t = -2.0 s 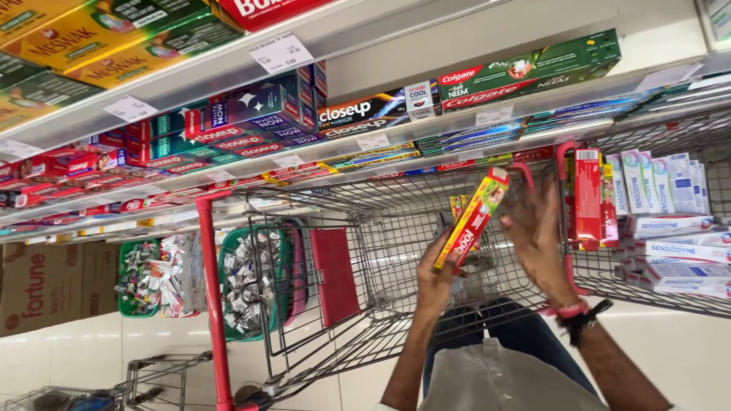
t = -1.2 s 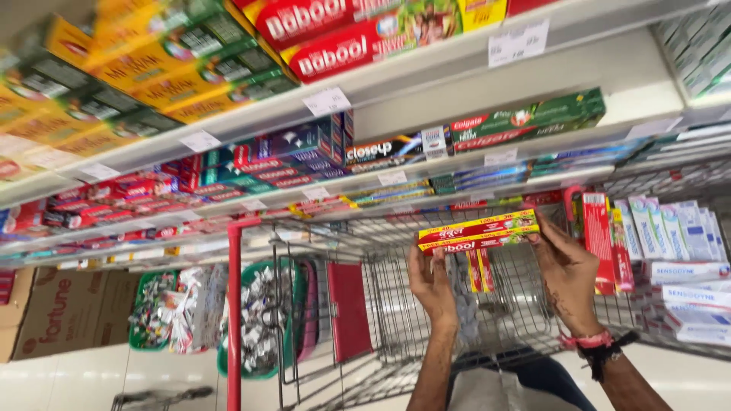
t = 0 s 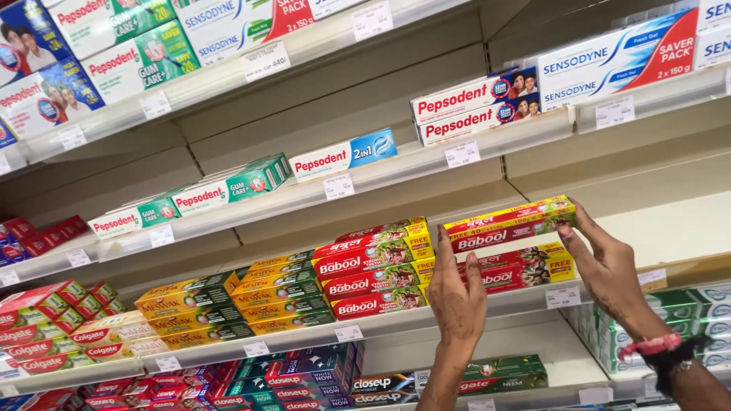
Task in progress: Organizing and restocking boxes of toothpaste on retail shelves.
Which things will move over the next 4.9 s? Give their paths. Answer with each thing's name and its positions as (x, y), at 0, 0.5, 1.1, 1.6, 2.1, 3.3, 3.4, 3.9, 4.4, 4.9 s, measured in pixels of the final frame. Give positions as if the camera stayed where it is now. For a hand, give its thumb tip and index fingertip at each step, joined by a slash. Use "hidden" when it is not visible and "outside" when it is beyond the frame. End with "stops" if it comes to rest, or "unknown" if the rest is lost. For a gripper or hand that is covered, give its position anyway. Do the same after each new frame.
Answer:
small red and yellow Babool toothpaste box: (508, 224) (503, 224) (508, 242) (518, 241) (510, 260) stops
left hand: (470, 254)/(441, 230) (482, 223)/(453, 221) (490, 224)/(463, 244) (512, 236)/(479, 255) (537, 295)/(485, 247) outside outside outside outside outside
right hand: (564, 231)/(569, 201) (565, 222)/(553, 213) (558, 222)/(545, 235) (555, 218)/(542, 230) (571, 237)/(571, 243) outside outside outside outside outside

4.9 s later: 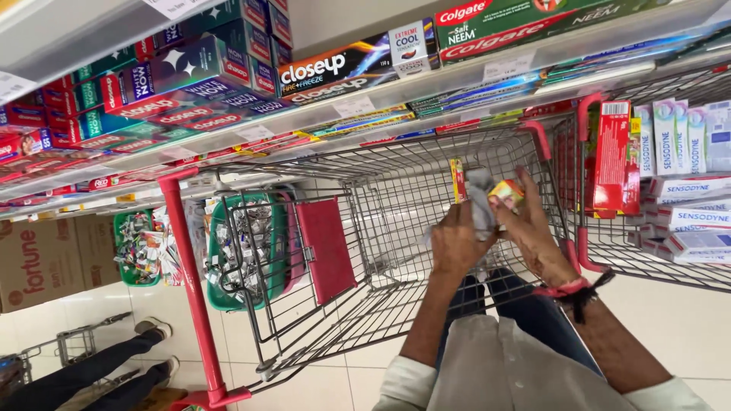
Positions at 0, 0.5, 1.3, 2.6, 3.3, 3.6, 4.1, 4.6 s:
small red and yellow Babool toothpaste box: (507, 196) (503, 211) (446, 222) hidden hidden hidden hidden hidden
grey cleaning cloth: (480, 203) (455, 226) (459, 234) hidden hidden hidden hidden hidden
left hand: (497, 233)/(469, 206) (448, 202)/(444, 205) (444, 212)/(465, 206) (458, 142)/(424, 109) unknown
right hand: (503, 200)/(518, 173) (542, 191)/(537, 174) (474, 234)/(478, 211) (597, 141)/(723, 40) unknown

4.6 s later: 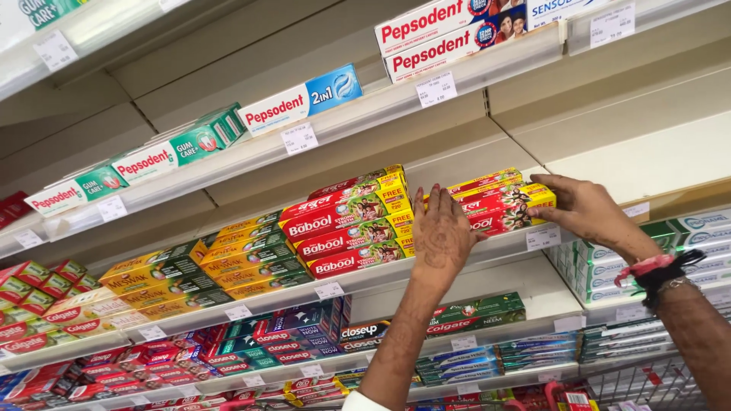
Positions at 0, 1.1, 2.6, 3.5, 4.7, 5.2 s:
small red and yellow Babool toothpaste box: (489, 192) (489, 192) (489, 192) (489, 192) (502, 220) (503, 222)
small red and yellow Babool toothpaste box: (484, 180) (484, 180) (484, 180) (484, 180) (502, 198) (503, 202)
large red Babool toothpaste box: (493, 211) (311, 162) (334, 196) (345, 197) stops
left hand: (490, 230)/(449, 197) (288, 195)/(262, 168) (284, 182)/(291, 187) (322, 191)/(306, 175) (499, 236)/(471, 202) (521, 244)/(478, 205)
right hand: (532, 212)/(531, 177) (386, 149)/(376, 108) (394, 164)/(396, 158) (430, 173)/(437, 150) (531, 157)/(508, 176) (536, 161)/(512, 179)

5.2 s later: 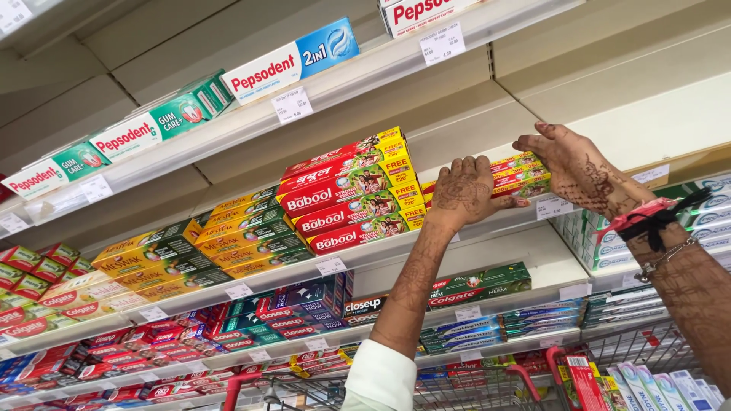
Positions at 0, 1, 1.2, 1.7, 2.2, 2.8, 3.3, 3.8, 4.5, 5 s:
small red and yellow Babool toothpaste box: hidden (458, 395) (458, 395) (456, 373) outside outside outside outside outside (488, 389)
grey cleaning cloth: hidden outside outside (443, 391) (453, 384) outside outside (453, 396) (458, 389) outside
left hand: (525, 208)/(482, 170) outside outside (437, 390)/(430, 392) (442, 381)/(442, 378) (463, 409)/(450, 405) outside/(442, 410) (454, 399)/(448, 387) (461, 385)/(464, 390) outside
right hand: (544, 121)/(517, 143) outside outside (465, 395)/(468, 393) outside outside outside outside outside (497, 403)/(486, 397)

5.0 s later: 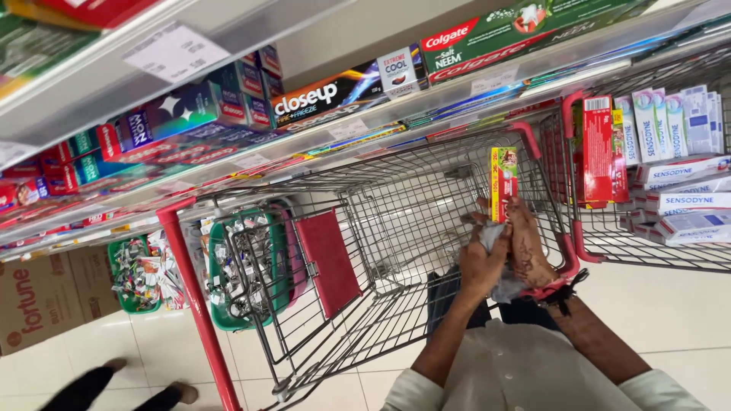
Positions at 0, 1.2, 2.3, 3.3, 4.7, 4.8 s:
small red and yellow Babool toothpaste box: (504, 186) (517, 209) (544, 87) hidden outside outside
grey cleaning cloth: (497, 253) (478, 244) hidden hidden hidden (442, 222)
left hand: (507, 232)/(493, 223) (453, 193)/(460, 196) (421, 145)/(385, 116) outside (550, 219)/(513, 162) (526, 259)/(492, 216)
right hand: (511, 201)/(494, 194) (542, 205)/(554, 178) (640, 117)/outside outside outside (610, 170)/(624, 138)

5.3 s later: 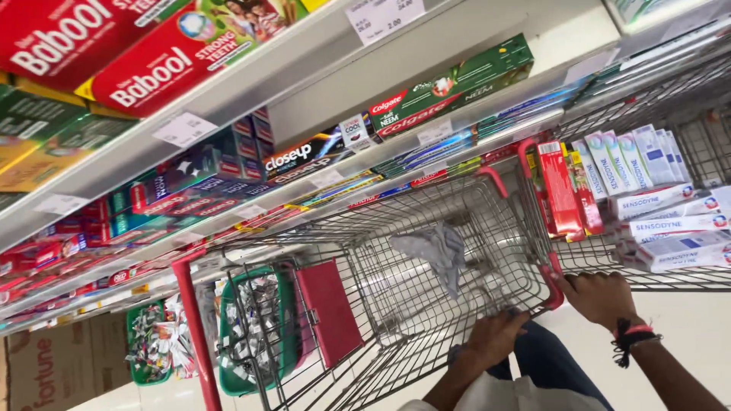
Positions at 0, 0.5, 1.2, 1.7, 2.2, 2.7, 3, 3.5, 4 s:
large red Babool toothpaste box: (560, 188) (560, 188) (604, 163) (704, 174) outside outside outside outside outside
grey cleaning cloth: (436, 251) (445, 240) (482, 218) (690, 131) (703, 119) (701, 115) (710, 79) outside outside
left hand: (526, 331)/(528, 318) (475, 262)/(472, 264) (463, 224)/(455, 239) (683, 149)/(655, 135) (670, 119)/(637, 109) (668, 118)/(654, 112) (660, 139)/(643, 122) outside (677, 205)/(662, 195)
right hand: (570, 283)/(560, 274) (567, 295)/(561, 286) (579, 193)/(574, 182) (684, 180)/(653, 207) outside/(691, 190) (727, 187)/(694, 173) (730, 178)/(692, 170) outside/(724, 129) outside

